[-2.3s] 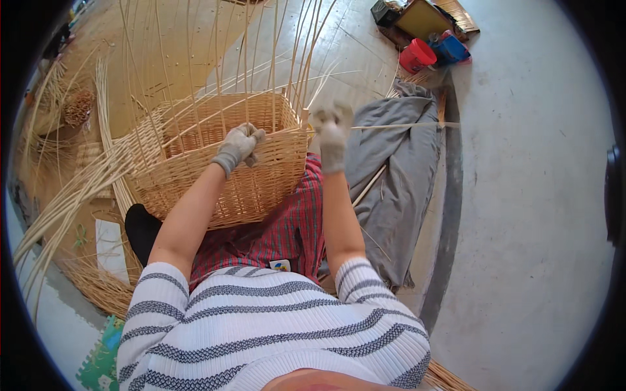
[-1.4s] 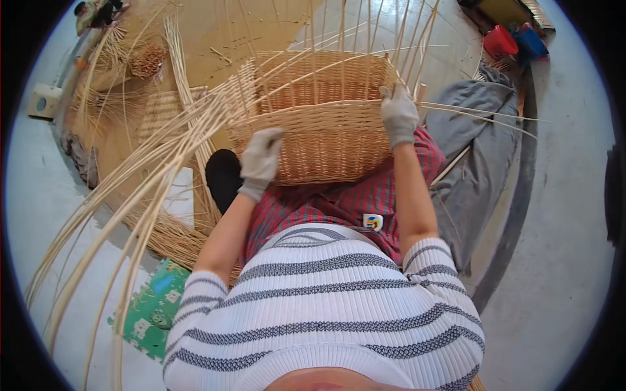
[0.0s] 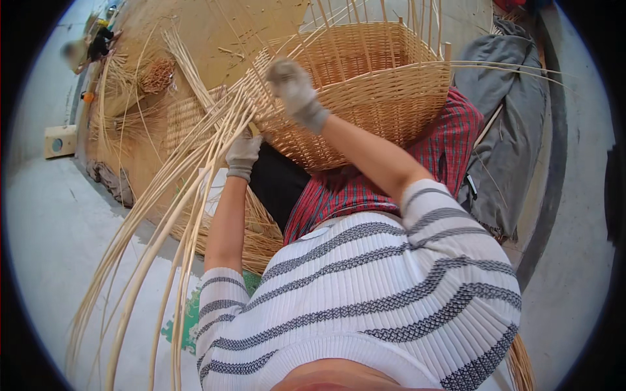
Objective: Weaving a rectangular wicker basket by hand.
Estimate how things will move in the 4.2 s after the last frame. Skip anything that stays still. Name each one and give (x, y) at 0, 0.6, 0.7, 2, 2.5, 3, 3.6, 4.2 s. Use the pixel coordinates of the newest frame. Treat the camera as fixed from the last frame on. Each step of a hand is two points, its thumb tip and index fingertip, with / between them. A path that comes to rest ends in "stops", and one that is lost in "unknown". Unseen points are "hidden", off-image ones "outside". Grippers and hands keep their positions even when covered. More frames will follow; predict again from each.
rectangular wicker basket: (350, 98) (354, 94) (354, 93) (354, 91) (351, 88) (353, 90) (351, 92) (368, 89)
left hand: (263, 134)/(250, 121) (280, 95)/(286, 104) (283, 96)/(287, 104) (294, 73)/(293, 76) (328, 73)/(329, 87) (323, 62)/(319, 75) (373, 62)/(367, 73) (375, 26)/(360, 23)
right hand: (269, 69)/(260, 77) (344, 81)/(356, 72) (343, 83)/(357, 71) (396, 69)/(406, 63) (346, 12)/outside (424, 54)/(426, 53) (415, 8)/outside (479, 63)/(485, 63)

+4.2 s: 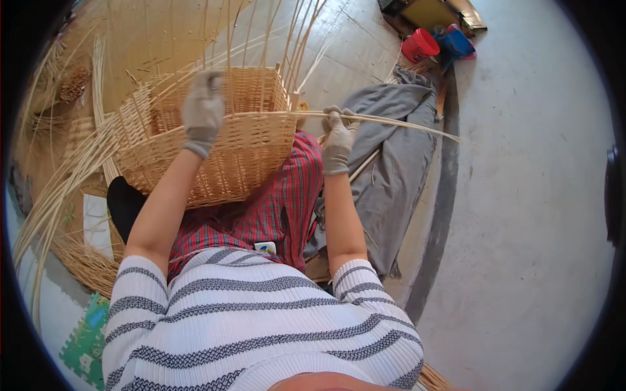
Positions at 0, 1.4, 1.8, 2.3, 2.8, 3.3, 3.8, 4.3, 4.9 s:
rectangular wicker basket: (210, 137) (204, 135) (203, 138) (196, 137) (181, 138) (177, 132) (197, 130) (208, 137) (200, 135)
left hand: (223, 75)/(215, 71) (232, 126)/(241, 103) (200, 209)/(204, 191) (103, 171)/(103, 171) (96, 177)/(91, 164) (85, 160)/(87, 152) (140, 149)/(131, 148) (138, 141)/(129, 144) (128, 156)/(122, 154)
right hand: (338, 110)/(347, 109) (266, 119)/(290, 101) (263, 130)/(279, 105) (163, 205)/(161, 200) (112, 272)/(117, 258) (190, 102)/(184, 119) (190, 118)/(189, 118) (119, 74)/(122, 63) (214, 115)/(219, 111)

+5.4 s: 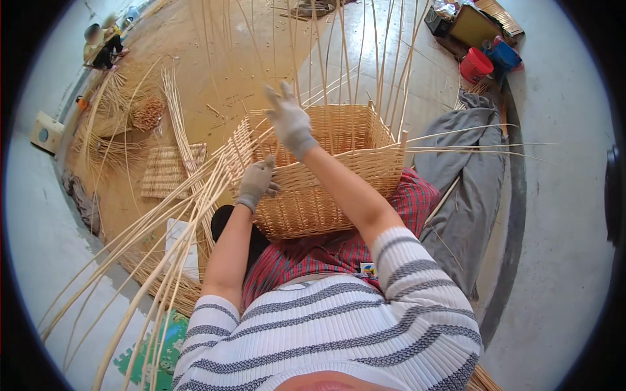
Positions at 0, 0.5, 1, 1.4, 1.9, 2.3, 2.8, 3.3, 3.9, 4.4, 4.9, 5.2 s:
left hand: (274, 156)/(273, 166) (287, 150)/(267, 146) (321, 148)/(315, 149) (321, 144)/(317, 157) (351, 145)/(344, 142) (358, 145)/(352, 151) (239, 184)/(224, 183) (221, 212)/(204, 194) (260, 206)/(248, 191) (268, 167)/(256, 160) (257, 157)/(258, 166) (266, 160)/(259, 160)
right hand: (285, 114)/(285, 95) (354, 147)/(354, 137) (369, 147)/(379, 139) (336, 101)/(346, 76) (403, 147)/(409, 143) (418, 134)/(427, 120) (343, 169)/(348, 149) (220, 276)/(200, 273) (319, 150)/(329, 146) (321, 148)/(329, 142) (243, 95)/(236, 67) (335, 139)/(345, 121)

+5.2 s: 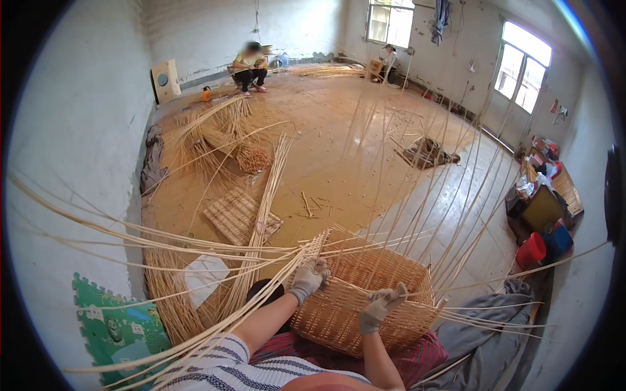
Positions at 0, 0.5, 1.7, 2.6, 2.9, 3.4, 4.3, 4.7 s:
rectangular wicker basket: (362, 291) (370, 295) (366, 301) (373, 303) (367, 300) (374, 298) (373, 300) (360, 297)
left hand: (329, 269)/(324, 266) (342, 264)/(333, 254) (380, 271)/(375, 260) (406, 270)/(397, 262) (424, 301)/(415, 307) (418, 323)/(439, 299) (448, 277)/(449, 272) (378, 314)/(382, 309)
right hand: (394, 283)/(408, 274) (398, 292)/(397, 288) (427, 308)/(435, 309) (462, 311)/(466, 310) (457, 276)/(465, 268) (481, 307)/(489, 301) (425, 301)/(439, 298) (440, 296)/(440, 296)

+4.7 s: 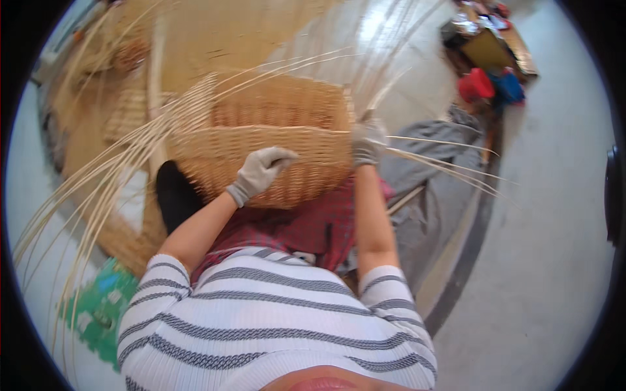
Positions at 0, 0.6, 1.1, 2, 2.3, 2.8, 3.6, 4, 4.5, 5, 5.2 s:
rectangular wicker basket: (264, 139) (260, 143) (250, 133) (273, 138) stops
left hand: (285, 155)/(289, 147) (154, 160)/(157, 157) (135, 156)/(146, 146) (195, 124)/(195, 132) (196, 128)/(199, 130) (232, 118)/(233, 118) (240, 97)/(235, 99) (272, 114)/(267, 125) (322, 120)/(316, 122) (317, 117)/(311, 126) (321, 120)/(311, 125)
right hand: (363, 119)/(364, 120) (137, 230)/(126, 222) (253, 113)/(246, 118) (191, 66)/(186, 43) (252, 115)/(261, 93) (249, 87)/(250, 72) (323, 134)/(335, 130) (313, 75)/(338, 51) (366, 105)/(379, 91) (348, 72)/(363, 47) (381, 89)/(392, 79)

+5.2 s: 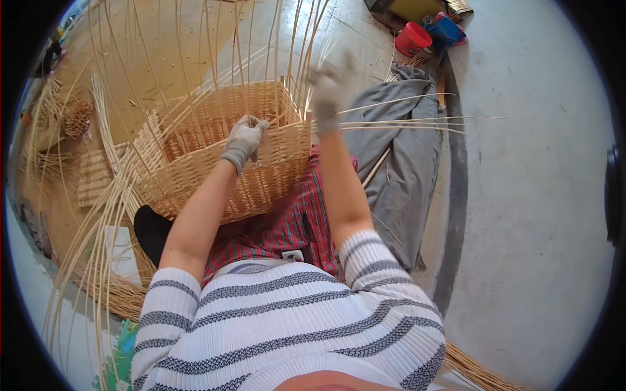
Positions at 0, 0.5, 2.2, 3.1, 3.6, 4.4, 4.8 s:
left hand: (267, 120)/(259, 128) (181, 183)/(171, 175) (158, 208)/(143, 197) (168, 167)/(161, 173) (172, 158)/(161, 169) (200, 146)/(204, 152) (213, 139)/(207, 128)
right hand: (312, 71)/(321, 58) (225, 163)/(221, 162) (143, 143)/(135, 143) (167, 124)/(159, 95) (222, 153)/(214, 150) (209, 106)/(201, 79) (297, 132)/(298, 129)

